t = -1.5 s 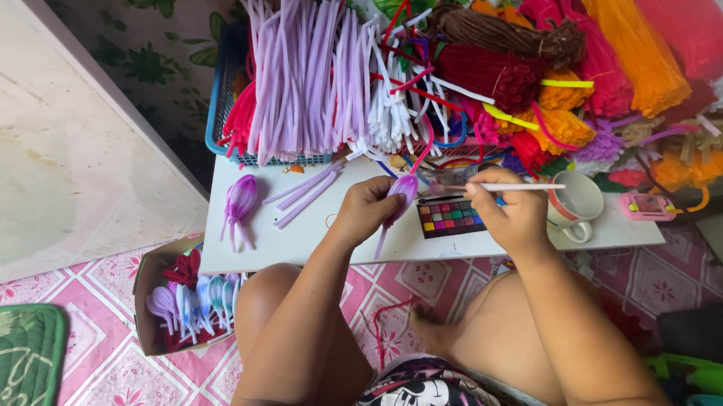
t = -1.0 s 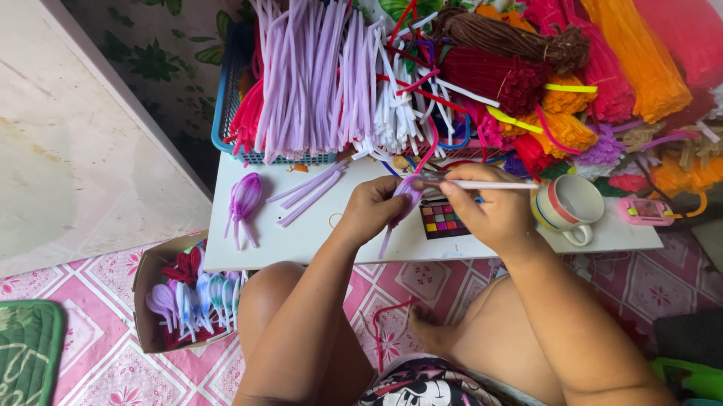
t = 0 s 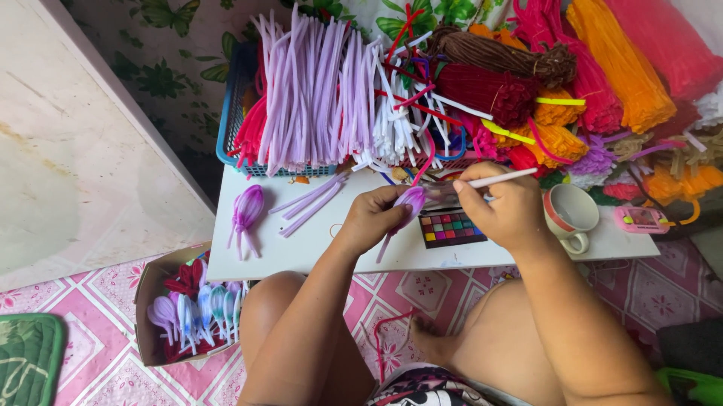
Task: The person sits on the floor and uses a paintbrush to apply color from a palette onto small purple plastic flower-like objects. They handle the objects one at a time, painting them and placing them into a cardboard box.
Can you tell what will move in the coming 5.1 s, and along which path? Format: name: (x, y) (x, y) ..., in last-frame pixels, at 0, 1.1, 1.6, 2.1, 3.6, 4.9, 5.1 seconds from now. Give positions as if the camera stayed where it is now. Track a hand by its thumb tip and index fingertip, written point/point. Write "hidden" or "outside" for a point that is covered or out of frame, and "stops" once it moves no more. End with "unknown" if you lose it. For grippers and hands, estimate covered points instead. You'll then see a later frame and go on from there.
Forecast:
pink-handled makeup brush: (479, 183) (471, 188) (466, 198) (491, 178) (350, 192) (351, 209) (344, 204)
purple pipe-cleaner petal: (408, 206) (418, 216) (416, 221) (423, 209) (321, 226) stops
purple pipe-cleaner petal: hidden hidden hidden hidden (291, 213) (307, 230) (312, 228)
left hand: (409, 207)/(416, 192) (423, 214)/(427, 214) (425, 220)/(425, 221) (430, 212)/(428, 213) (306, 220)/(304, 216) (255, 200)/(248, 199) (240, 204)/(236, 204)
right hand: (460, 182)/(464, 182) (447, 200)/(441, 197) (438, 208)/(432, 200) (476, 181)/(453, 175) (331, 207)/(319, 192) (332, 217)/(326, 211) (335, 210)/(327, 198)

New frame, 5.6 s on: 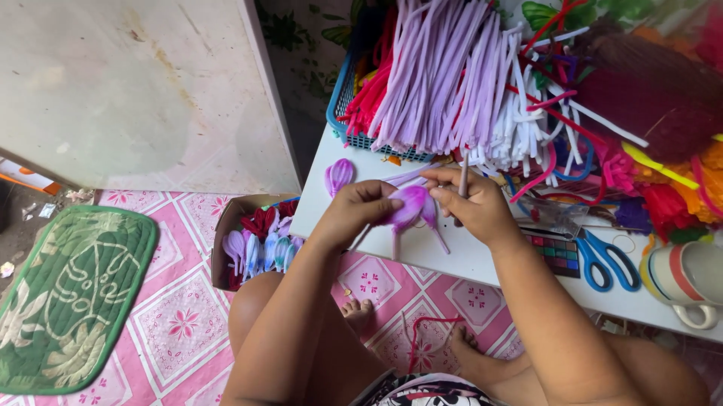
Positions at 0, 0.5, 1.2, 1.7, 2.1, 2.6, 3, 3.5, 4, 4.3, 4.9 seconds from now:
pink-handled makeup brush: (463, 187) (478, 196) (459, 196) (455, 183) (471, 193) (477, 204) (473, 201) (505, 202) (518, 201) (507, 210) (490, 220)
purple pipe-cleaner petal: hidden hidden (340, 173) (398, 189) (414, 214) (423, 229) (423, 223) (448, 218) (455, 220) (456, 214) (453, 201)
left hand: (402, 203)/(403, 200) (420, 208)/(417, 207) (346, 168)/(324, 177) (390, 201)/(386, 196) (406, 191)/(418, 210) (428, 226)/(427, 222) (429, 218)/(425, 216) (432, 230)/(429, 229) (435, 233)/(436, 230) (452, 227)/(453, 235) (449, 225)/(441, 225)
right hand: (436, 192)/(431, 176) (445, 204)/(438, 193) (435, 196)/(433, 190) (435, 189)/(430, 177) (439, 200)/(434, 196) (444, 216)/(435, 206) (447, 208)/(437, 194) (469, 204)/(464, 195) (490, 203)/(471, 191) (472, 218)/(467, 216) (454, 220)/(459, 230)

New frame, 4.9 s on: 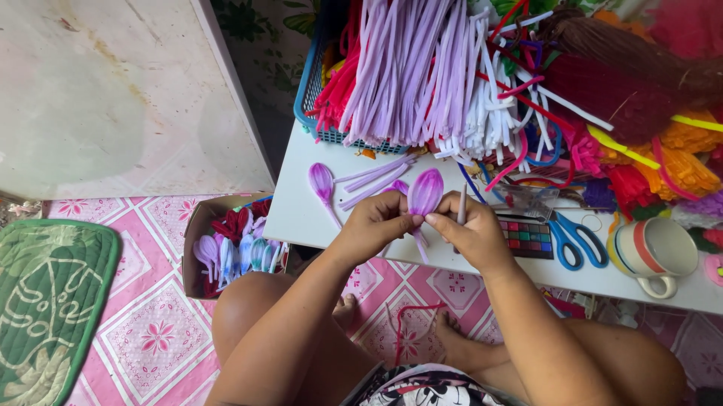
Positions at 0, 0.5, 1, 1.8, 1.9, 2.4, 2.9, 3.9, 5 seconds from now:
pink-handled makeup brush: (462, 212) (459, 209) (460, 210) (456, 217) (455, 218) (444, 217) (449, 217) (481, 211) hidden
purple pipe-cleaner petal: (406, 215) (406, 215) (406, 215) (406, 215) (406, 215) (406, 215) (406, 215) hidden (404, 197)
purple pipe-cleaner petal: (395, 213) (395, 213) (395, 213) (395, 213) (395, 213) (395, 213) (395, 213) (443, 197) hidden
purple pipe-cleaner petal: (398, 188) (398, 188) (398, 188) (398, 188) (398, 188) (398, 188) (398, 188) (414, 204) hidden
purple pipe-cleaner petal: (425, 195) (430, 193) (421, 189) (421, 198) (420, 203) (416, 194) (418, 199) (460, 193) hidden
purple pipe-cleaner petal: (322, 182) (322, 182) (322, 182) (322, 182) (322, 182) (316, 181) (359, 187) (396, 202) (351, 183)
left hand: (422, 220)/(414, 220) (417, 216)/(411, 218) (420, 211)/(413, 219) (407, 205)/(406, 205) (406, 211)/(407, 210) (315, 173)/(298, 184) (357, 192)/(350, 188) (402, 209)/(400, 206) (357, 187)/(351, 173)
right hand: (427, 215)/(432, 223) (433, 212)/(434, 226) (433, 210)/(434, 216) (420, 220)/(423, 231) (416, 220)/(421, 232) (418, 211)/(422, 220) (426, 212)/(426, 217) (455, 202)/(455, 213) (401, 209)/(415, 201)

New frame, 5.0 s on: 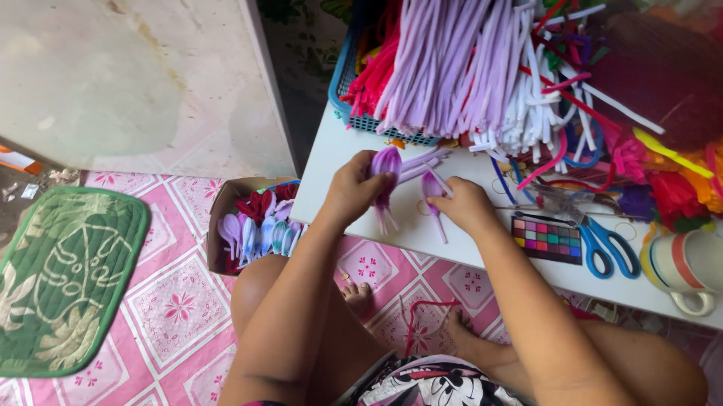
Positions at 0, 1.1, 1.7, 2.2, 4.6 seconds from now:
pink-handled makeup brush: hidden (517, 202) (482, 209) (454, 221) (454, 221)
purple pipe-cleaner petal: (385, 171) (217, 222) (237, 237) stops
left hand: (391, 175)/(384, 161) (211, 234)/(210, 215) (205, 218)/(172, 210) (398, 135)/(396, 126) (475, 42)/(474, 42)
right hand: (430, 201)/(444, 195) (536, 188)/(523, 191) (488, 227)/(478, 195) (502, 202)/(488, 184) outside

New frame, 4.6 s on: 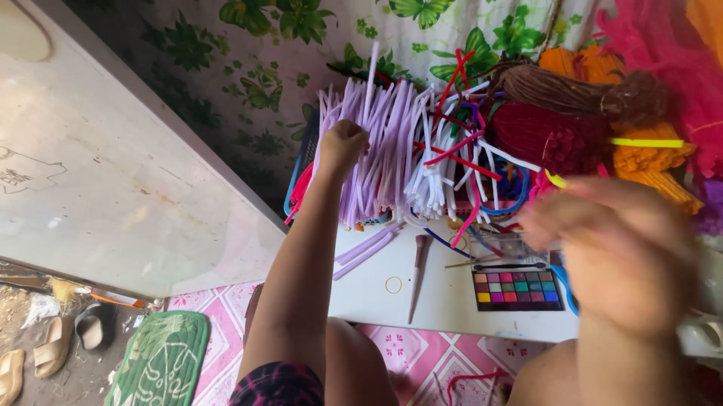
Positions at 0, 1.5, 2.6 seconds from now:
long lilac pipe cleaner: (371, 85) (417, 140) (367, 183)
left hand: (363, 138)/(366, 137) (379, 226)/(378, 224) (418, 249)/(415, 246)
right hand: (629, 247)/(599, 195) (475, 217)/(476, 210) (430, 265)/(425, 267)

